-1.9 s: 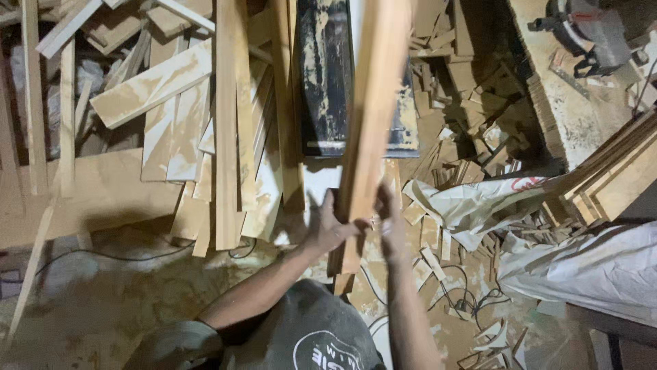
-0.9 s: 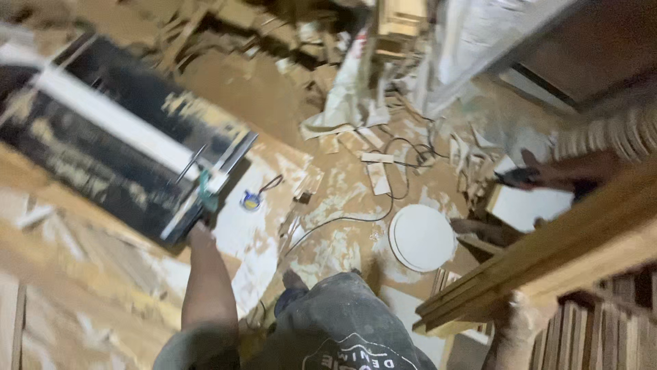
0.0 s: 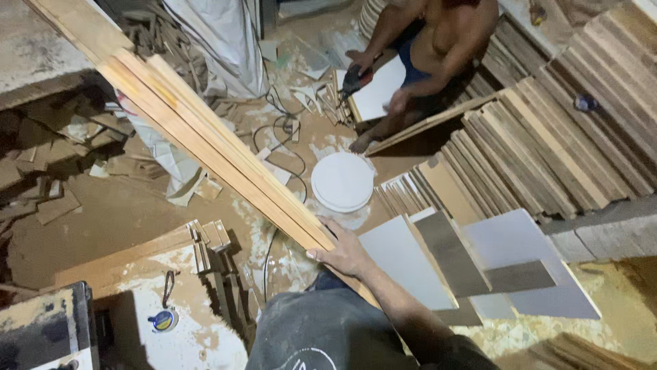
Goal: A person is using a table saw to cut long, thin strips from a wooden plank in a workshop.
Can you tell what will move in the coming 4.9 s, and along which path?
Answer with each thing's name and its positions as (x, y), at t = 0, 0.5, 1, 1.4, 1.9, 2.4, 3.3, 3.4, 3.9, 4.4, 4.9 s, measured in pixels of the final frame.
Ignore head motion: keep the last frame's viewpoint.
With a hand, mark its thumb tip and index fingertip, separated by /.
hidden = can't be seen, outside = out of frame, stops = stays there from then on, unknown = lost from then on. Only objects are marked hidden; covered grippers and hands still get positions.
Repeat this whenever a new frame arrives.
bundle of long wooden strips: (231, 170) (219, 171) (234, 161) (237, 150) (237, 147) (240, 144) (227, 118) (201, 104) (51, 8) outside outside
left hand: (217, 344)/(212, 351) (234, 335)/(230, 347) (235, 323)/(228, 340) (251, 310)/(249, 316) (249, 303)/(245, 312) (266, 295)/(260, 301) (268, 283)/(267, 291) (253, 270)/(252, 282) (201, 225)/(201, 231) (130, 170)/(142, 180) outside
right hand: (308, 252)/(316, 213) (305, 254)/(312, 220) (315, 240)/(320, 208) (323, 230)/(327, 200) (327, 223)/(330, 195) (335, 213)/(335, 184) (291, 151)/(284, 133) (270, 141)/(262, 124) (149, 68)/(143, 63) (82, 23)/(86, 14) (49, 64)/(43, 52)

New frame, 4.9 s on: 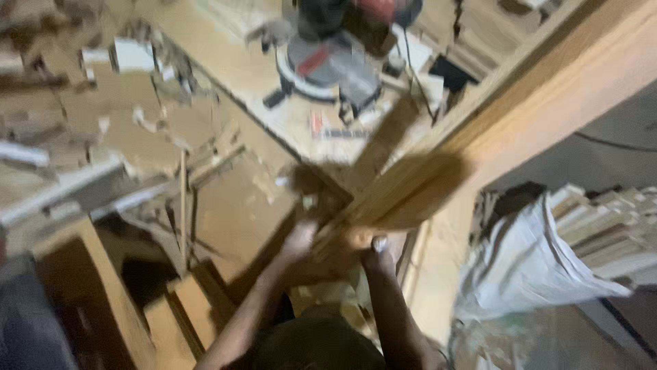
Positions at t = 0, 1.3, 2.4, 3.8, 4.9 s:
bundle of long wooden strips: (441, 170) (282, 71) (268, 57) (280, 15) (289, 16)
left hand: (334, 243)/(332, 234) (254, 72)/(262, 55) outside (254, 5)/outside (261, 24)/outside
right hand: (374, 239)/(384, 229) (273, 94)/(284, 92) (270, 67)/(280, 55) (276, 32)/(294, 13) (340, 62)/(343, 65)

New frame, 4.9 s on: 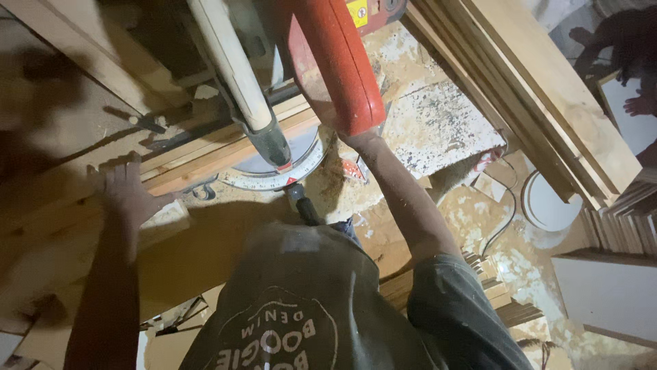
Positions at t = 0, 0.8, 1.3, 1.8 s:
bundle of long wooden strips: (200, 156) (141, 167) (130, 177) (119, 178)
left hand: (183, 196)/(135, 156) (117, 213)/(98, 203) (117, 218)/(70, 184) (116, 221)/(71, 185)
right hand: (318, 116)/(320, 113) (300, 103)/(298, 95) (327, 145)/(331, 117) (273, 156)/(295, 151)

